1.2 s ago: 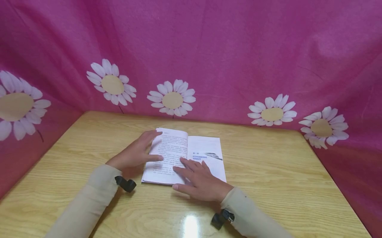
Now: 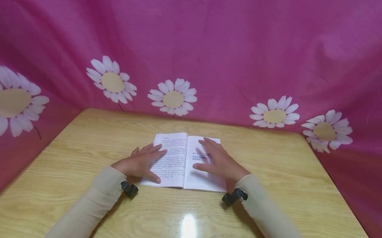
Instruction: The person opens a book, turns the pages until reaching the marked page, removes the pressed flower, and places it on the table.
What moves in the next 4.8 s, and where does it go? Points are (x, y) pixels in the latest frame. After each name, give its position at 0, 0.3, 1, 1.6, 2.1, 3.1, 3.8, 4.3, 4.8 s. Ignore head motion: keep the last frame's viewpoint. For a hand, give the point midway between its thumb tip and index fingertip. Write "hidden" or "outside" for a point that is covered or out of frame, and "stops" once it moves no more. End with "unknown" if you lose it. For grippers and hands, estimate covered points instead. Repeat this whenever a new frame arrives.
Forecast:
right hand: (198, 152) (209, 149) unknown

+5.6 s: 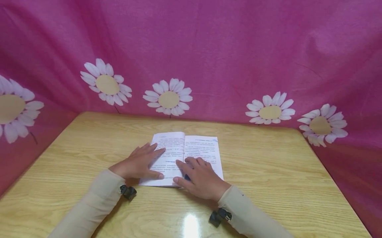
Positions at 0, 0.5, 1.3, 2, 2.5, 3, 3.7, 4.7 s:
right hand: (179, 167) (191, 153) (206, 152) (206, 153) (206, 149) (210, 139) (206, 138) (184, 162)

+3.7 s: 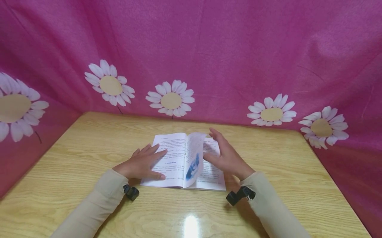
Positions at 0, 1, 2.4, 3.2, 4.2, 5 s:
right hand: (208, 139) (185, 162) unknown

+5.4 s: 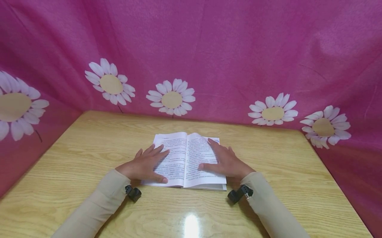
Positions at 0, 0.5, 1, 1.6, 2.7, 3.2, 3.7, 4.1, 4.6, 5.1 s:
right hand: (205, 150) (215, 134) (212, 137) (191, 159) (180, 166) (181, 166) unknown

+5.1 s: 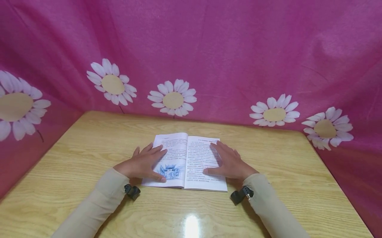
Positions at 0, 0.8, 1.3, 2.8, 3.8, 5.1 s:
right hand: (209, 155) (209, 156) (209, 155) (209, 145) (188, 161) (177, 170)

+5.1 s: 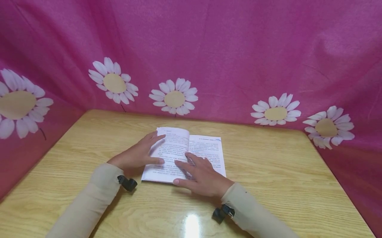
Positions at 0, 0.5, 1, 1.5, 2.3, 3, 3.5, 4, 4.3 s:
left hand: (168, 146) (170, 160) stops
right hand: (179, 169) (180, 167) (204, 152) (211, 157) (211, 157) (210, 151) (215, 137) (214, 137) (211, 137)

